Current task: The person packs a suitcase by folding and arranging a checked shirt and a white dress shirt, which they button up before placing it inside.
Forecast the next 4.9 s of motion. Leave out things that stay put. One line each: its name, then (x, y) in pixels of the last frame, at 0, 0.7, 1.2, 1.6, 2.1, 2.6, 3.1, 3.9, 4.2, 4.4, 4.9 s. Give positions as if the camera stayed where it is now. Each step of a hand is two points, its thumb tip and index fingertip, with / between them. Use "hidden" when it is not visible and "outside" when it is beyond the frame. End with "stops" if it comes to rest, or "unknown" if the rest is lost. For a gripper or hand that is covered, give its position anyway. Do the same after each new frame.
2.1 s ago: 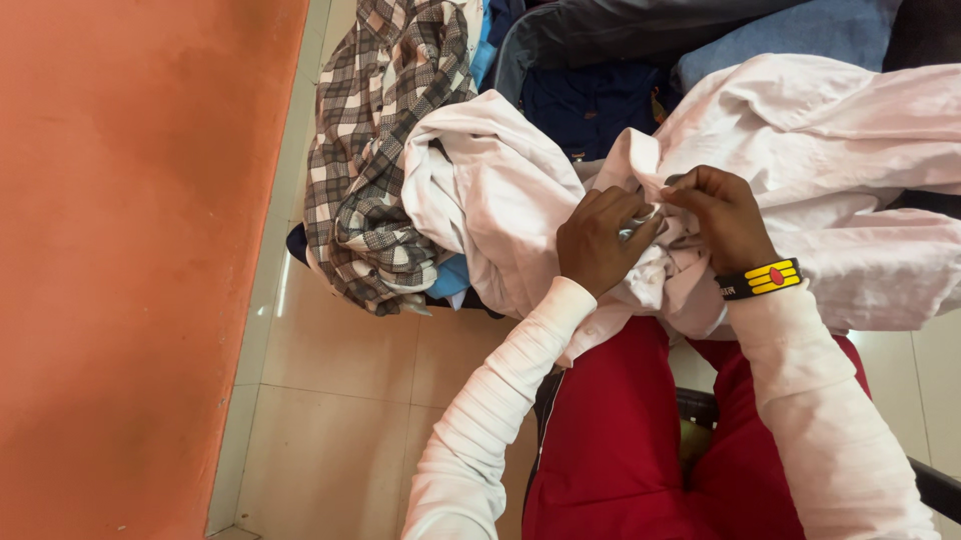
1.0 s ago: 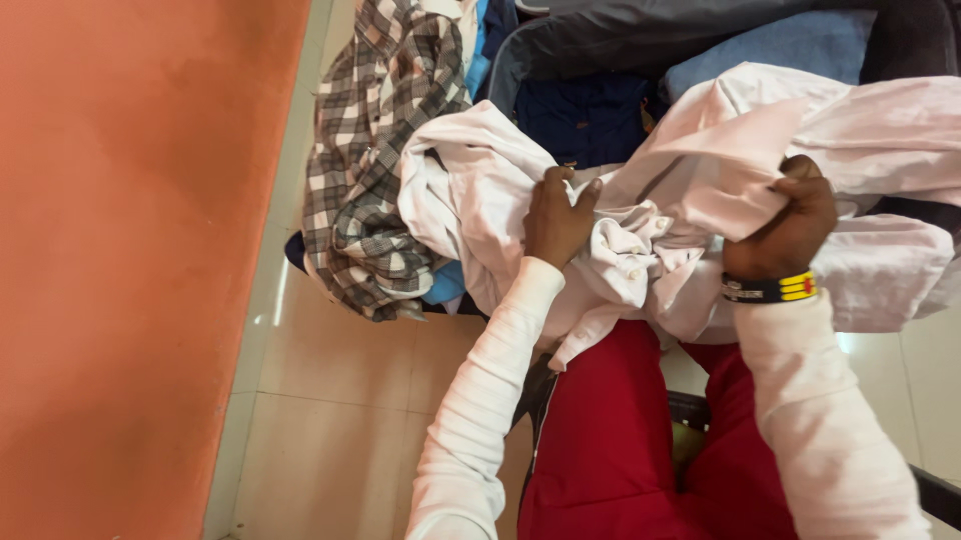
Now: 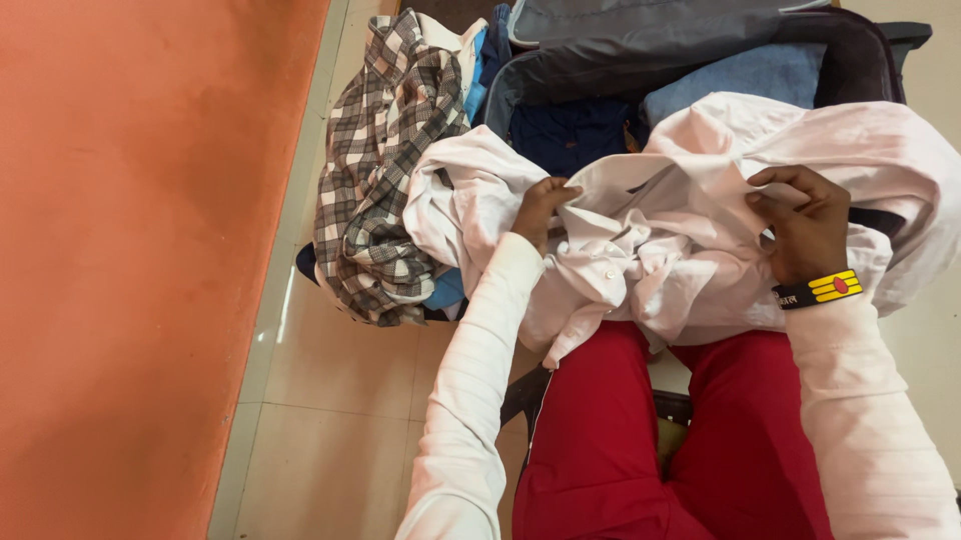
white dress shirt: (676, 233) (675, 235) (678, 227) (676, 203) (677, 196) (674, 199) (672, 211) (666, 197) (667, 196) (668, 180) (658, 188)
left hand: (582, 194)/(581, 191) (560, 205)/(553, 190) (537, 181)/(527, 181) (535, 81)/(514, 73) (619, 98)/(597, 59) (599, 164)/(579, 137) (598, 128)/(576, 123) (621, 68)/(599, 25) (624, 103)/(609, 50) (649, 185)/(644, 130) (663, 273)/(625, 241)
right hand: (752, 201)/(753, 183) (756, 204)/(757, 205) (779, 180)/(802, 162) (825, 102)/(848, 114) (672, 101)/(677, 69) (706, 142)/(712, 123) (707, 93)/(708, 83) (635, 83)/(626, 18) (673, 99)/(680, 29) (831, 158)/(870, 108) (916, 268)/(936, 261)

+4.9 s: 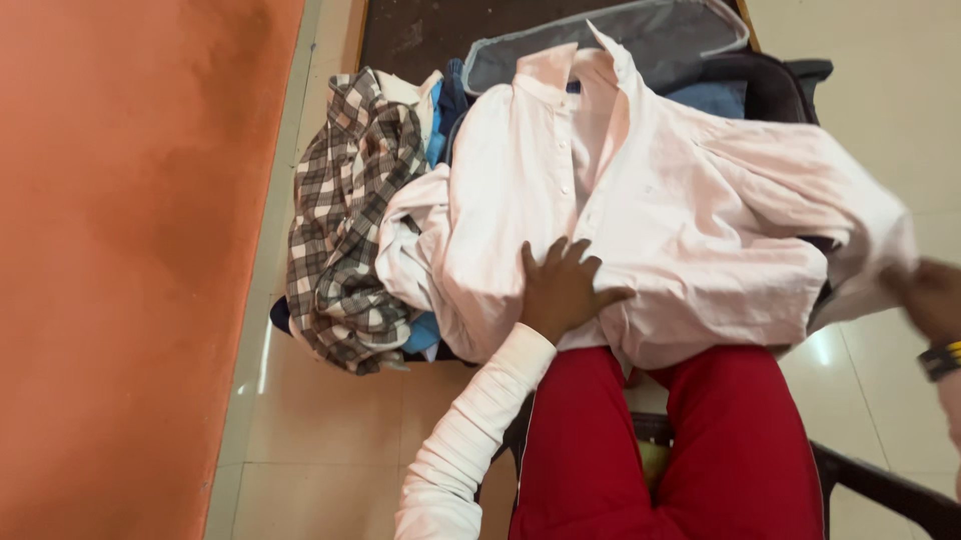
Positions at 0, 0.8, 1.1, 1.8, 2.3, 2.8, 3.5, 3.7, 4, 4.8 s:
white dress shirt: (623, 218) (618, 216) (620, 227) (614, 228) (616, 238) (618, 244) (628, 243) stops
left hand: (632, 300)/(595, 270) (617, 236)/(645, 229) (640, 278)/(632, 252) (641, 354)/(625, 322) (668, 377)/(668, 361) (660, 370)/(666, 374) (687, 383)/(682, 392) (685, 385)/(680, 394) (677, 379)/(680, 384) (674, 378)/(667, 390)
right hand: (866, 280)/(883, 273) (707, 368)/(688, 313) (701, 353)/(690, 333) (674, 427)/(669, 395) (680, 391)/(693, 356) (693, 384)/(699, 374) (706, 383)/(710, 374) (705, 388)/(705, 379) (703, 384)/(702, 366) (693, 392)/(700, 382)

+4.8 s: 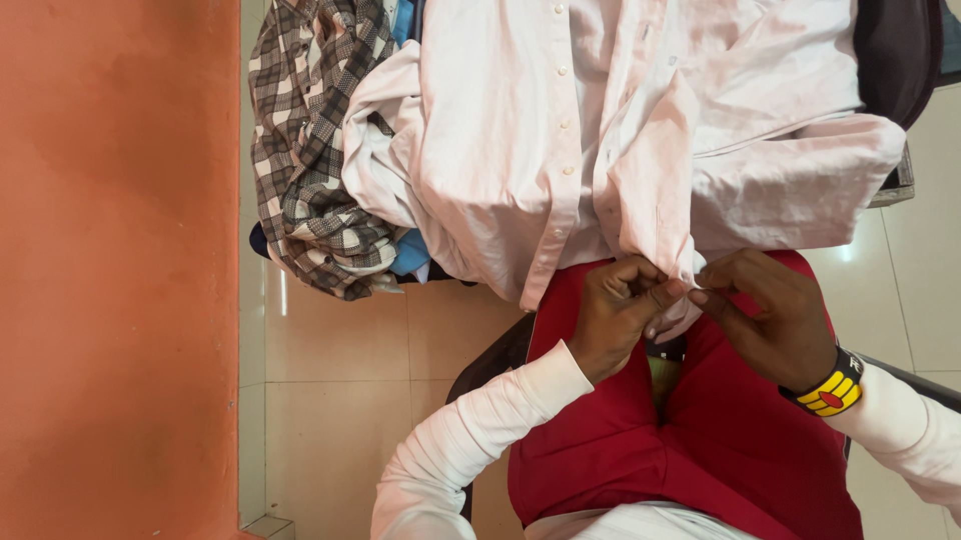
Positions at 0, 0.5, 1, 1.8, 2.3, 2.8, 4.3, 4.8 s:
white dress shirt: (623, 127) (619, 129) (611, 123) (607, 77) (610, 83) (610, 86) (605, 82) (601, 84)
left hand: (677, 284)/(670, 297) (690, 291)/(681, 289) (674, 272)/(662, 272) (557, 114)/(559, 112) (562, 129)/(559, 139) (566, 129)/(559, 139) (553, 127)/(551, 134) (554, 133)/(548, 136)
right hand: (700, 297)/(708, 286) (701, 297)/(710, 284) (678, 284)/(687, 274) (568, 132)/(577, 128) (567, 143)/(577, 141) stops

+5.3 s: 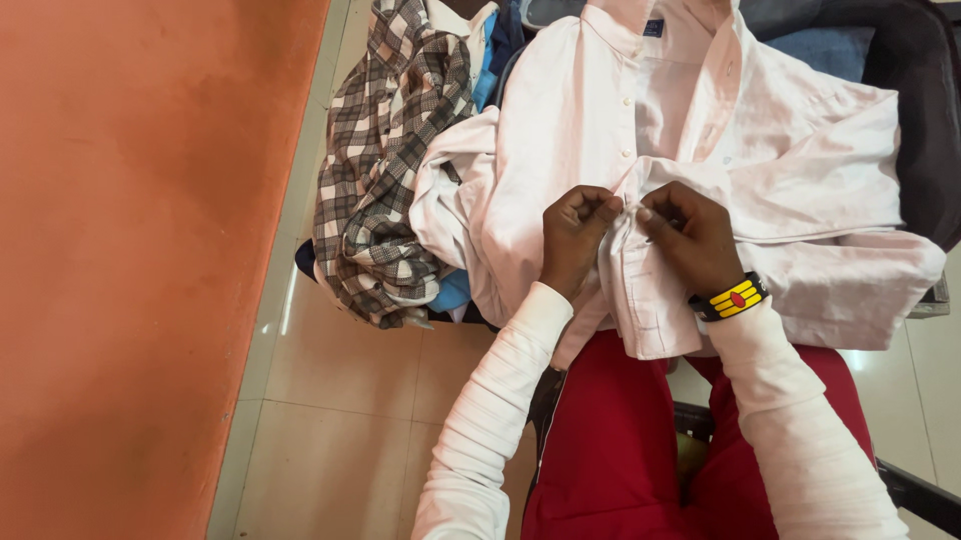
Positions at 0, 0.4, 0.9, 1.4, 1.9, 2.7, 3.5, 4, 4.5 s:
white dress shirt: (668, 172) (676, 180) (659, 178) (658, 176) (671, 186) (676, 207) (689, 199) (699, 194) (704, 195)
left hand: (619, 205)/(617, 201) (561, 207)/(552, 194) (457, 227)/(441, 231) (569, 178)/(549, 147) (510, 233)/(494, 217) (549, 240)/(541, 249) (585, 209)/(567, 208) (607, 218)/(602, 223) (608, 215)/(606, 219)
right hand: (646, 212)/(649, 211) (835, 168)/(828, 168) (793, 153)/(802, 138) (799, 167)/(814, 151) (789, 176)/(801, 170) (648, 278)/(655, 264) (597, 216)/(597, 215) (622, 209)/(623, 214) (622, 218)/(627, 220)

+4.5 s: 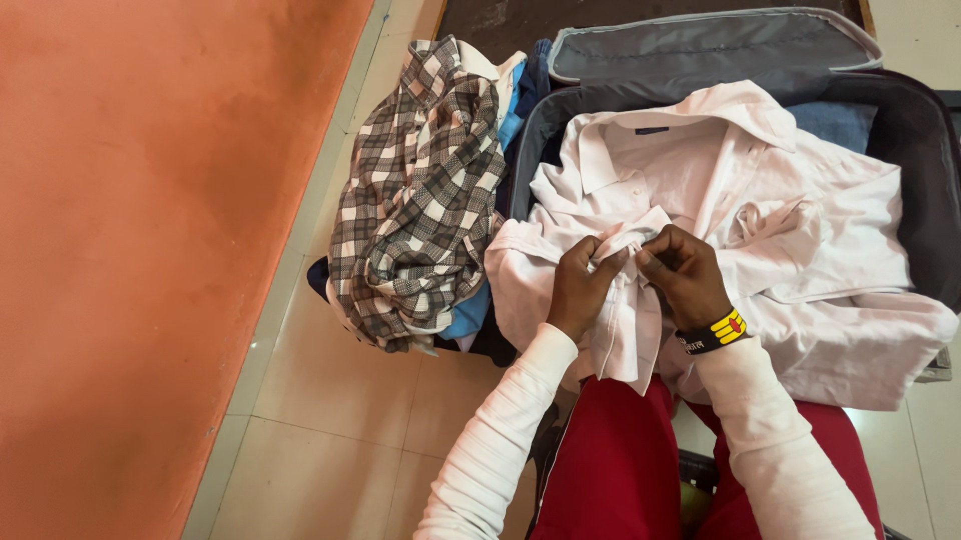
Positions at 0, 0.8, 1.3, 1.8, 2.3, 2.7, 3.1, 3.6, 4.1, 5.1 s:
left hand: (625, 253)/(622, 256) (621, 249)/(632, 238) (638, 256)/(638, 258) (634, 261)/(641, 263) (637, 253)/(633, 257) (636, 255)/(636, 250) (635, 257)/(643, 246) (636, 261)/(644, 254) (634, 251)/(638, 244) (630, 253)/(638, 245)

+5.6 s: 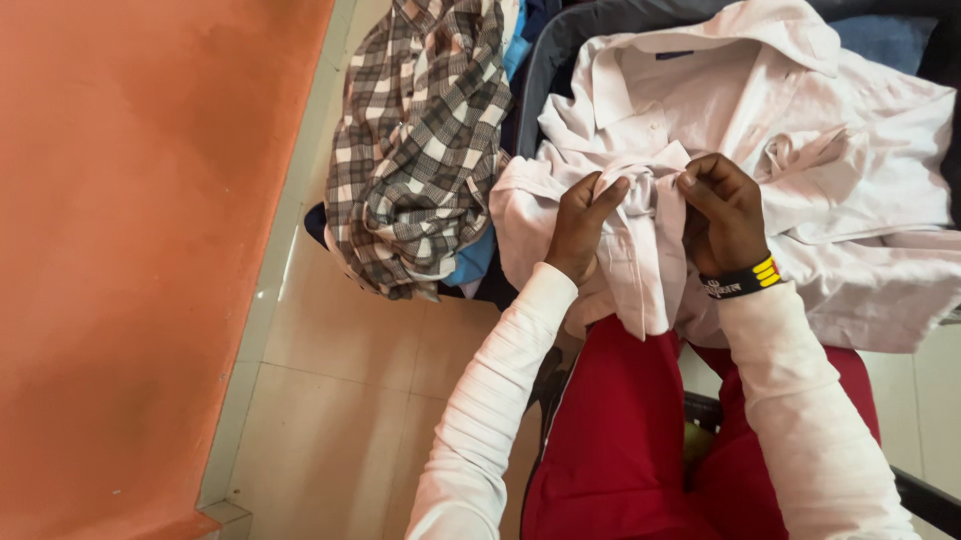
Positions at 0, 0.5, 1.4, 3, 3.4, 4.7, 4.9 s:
white dress shirt: (736, 168) (693, 193) (704, 202) (703, 199) (731, 209) (540, 164) (559, 194)
left hand: (619, 189)/(622, 196) (393, 187)/(383, 190) (604, 93)/(582, 69) (598, 112)/(586, 111) (568, 37)/(586, 17) (308, 2)/outside (402, 52)/outside
right hand: (684, 182)/(686, 181) (766, 214)/(798, 153) (787, 74)/(812, 48) (820, 92)/(843, 72) outside outside (563, 67)/outside

